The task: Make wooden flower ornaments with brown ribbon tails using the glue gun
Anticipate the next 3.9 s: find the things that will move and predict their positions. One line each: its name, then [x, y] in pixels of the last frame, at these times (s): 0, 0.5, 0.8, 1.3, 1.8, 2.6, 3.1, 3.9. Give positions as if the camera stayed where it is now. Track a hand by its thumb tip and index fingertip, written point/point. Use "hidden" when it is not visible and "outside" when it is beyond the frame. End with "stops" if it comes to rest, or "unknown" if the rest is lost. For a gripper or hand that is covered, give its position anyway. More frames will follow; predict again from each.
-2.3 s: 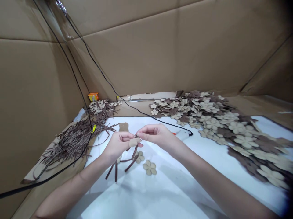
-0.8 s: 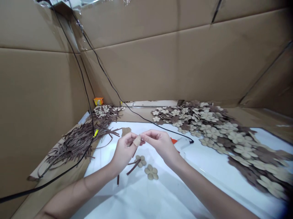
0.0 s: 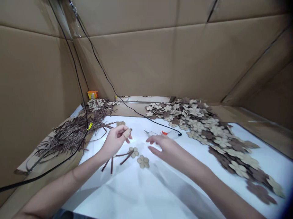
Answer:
brown ribbon strip: [130, 131] [131, 158] [135, 159] [134, 158] [134, 160] [134, 161] [135, 162] [137, 162]
left hand: [132, 132]/[131, 138] [136, 161]/[135, 166] [139, 162]/[139, 167] [141, 159]/[140, 166] [139, 161]/[138, 167] [138, 163]/[139, 168] stops
right hand: [150, 146]/[147, 143] [152, 164]/[141, 158] [153, 160]/[147, 158] [148, 161]/[144, 162] [147, 159]/[146, 163] [148, 162]/[146, 165] [148, 162]/[148, 165] [148, 163]/[150, 165]

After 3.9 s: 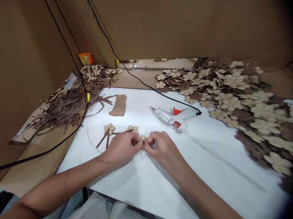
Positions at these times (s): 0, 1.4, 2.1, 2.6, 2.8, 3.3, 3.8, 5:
left hand: [137, 145]/[136, 148] [139, 145]/[138, 146] [119, 135]/[119, 139] [126, 149]/[129, 148] [124, 153]/[128, 150] [125, 151]/[125, 151] [118, 148]/[122, 145] [135, 149]/[145, 144]
right hand: [148, 144]/[151, 147] [160, 145]/[145, 143] [155, 146]/[144, 146] [157, 146]/[143, 145] [158, 145]/[143, 145] [156, 146]/[144, 144] [154, 147]/[144, 143] [157, 148]/[146, 144]

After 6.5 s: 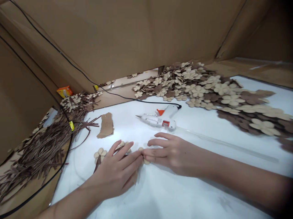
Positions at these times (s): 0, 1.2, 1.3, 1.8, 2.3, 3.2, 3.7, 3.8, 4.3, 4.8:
brown ribbon strip: hidden [140, 177] [140, 177] [146, 169] [142, 166] [142, 163] stops
beige wooden flower: [144, 156] [146, 165] [146, 166] [149, 165] [142, 159] [142, 155] stops
white glue gun with orange trigger: [159, 119] [159, 119] [159, 119] [159, 119] [163, 122] [189, 161] [186, 159] [186, 159] [184, 159] [182, 158]
left hand: [134, 169]/[143, 158] [124, 168]/[141, 163] [124, 164]/[140, 163] [129, 177]/[149, 171] [129, 175]/[145, 165] [123, 169]/[141, 161] stops
right hand: [154, 158]/[145, 157] [156, 167]/[142, 158] [153, 163]/[141, 157] [178, 106]/[162, 99] [176, 116]/[156, 115] [185, 150]/[178, 154] [184, 150]/[178, 154] stops

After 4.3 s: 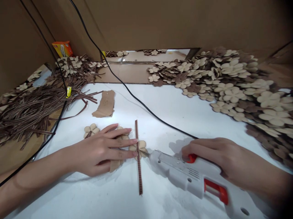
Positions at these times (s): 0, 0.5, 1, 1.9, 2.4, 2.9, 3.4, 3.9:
brown ribbon strip: [138, 156] [139, 156] [138, 157] [137, 157] [137, 158] [137, 161] [136, 164] [136, 166]
white glue gun with orange trigger: [200, 175] [199, 174] [199, 168] [198, 126] [184, 126] stops
right hand: [191, 157]/[184, 160] [192, 158]/[185, 161] [190, 160]/[186, 161] [206, 127]/[197, 122] [209, 113]/[183, 105] [135, 132]/[137, 131] [157, 158]/[147, 157] [161, 184]/[145, 172]

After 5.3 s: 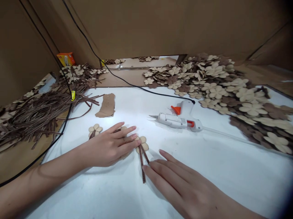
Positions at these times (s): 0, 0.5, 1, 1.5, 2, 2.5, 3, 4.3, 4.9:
brown ribbon strip: [143, 158] [143, 158] [143, 159] [142, 160] [142, 160] [144, 160] [146, 160] [149, 159] [150, 161]
left hand: [128, 150]/[140, 143] [128, 152]/[140, 143] [134, 163]/[141, 143] [134, 161]/[141, 143] [132, 161]/[140, 145] [133, 162]/[140, 144] [129, 158]/[142, 146] [127, 156]/[143, 146] [130, 158]/[145, 145]
right hand: [166, 181]/[147, 171] [167, 181]/[148, 172] [166, 178]/[148, 173] [155, 158]/[141, 149] [154, 157]/[140, 149] [156, 155]/[143, 150] [163, 153]/[153, 156] [158, 142]/[159, 147] unknown

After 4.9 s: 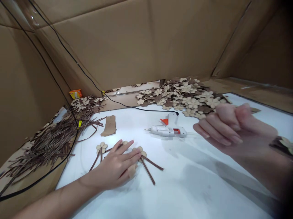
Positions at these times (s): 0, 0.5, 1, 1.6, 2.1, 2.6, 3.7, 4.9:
brown ribbon strip: [149, 167] [149, 166] [149, 164] [148, 164] [148, 163] [148, 158] [150, 158] [146, 158]
beige wooden flower: [141, 153] [141, 154] [140, 152] [140, 153] [140, 152] [139, 159] [142, 159] [142, 159]
left hand: [133, 166]/[143, 154] [132, 167]/[144, 155] [129, 163]/[142, 150] [129, 161]/[141, 148] [129, 163]/[139, 148] [133, 162]/[140, 156] [132, 167]/[143, 158] [133, 167]/[144, 160]
right hand: [236, 96]/[236, 129] [189, 127]/[190, 131] [170, 137]/[165, 131] [207, 107]/[210, 125] unknown

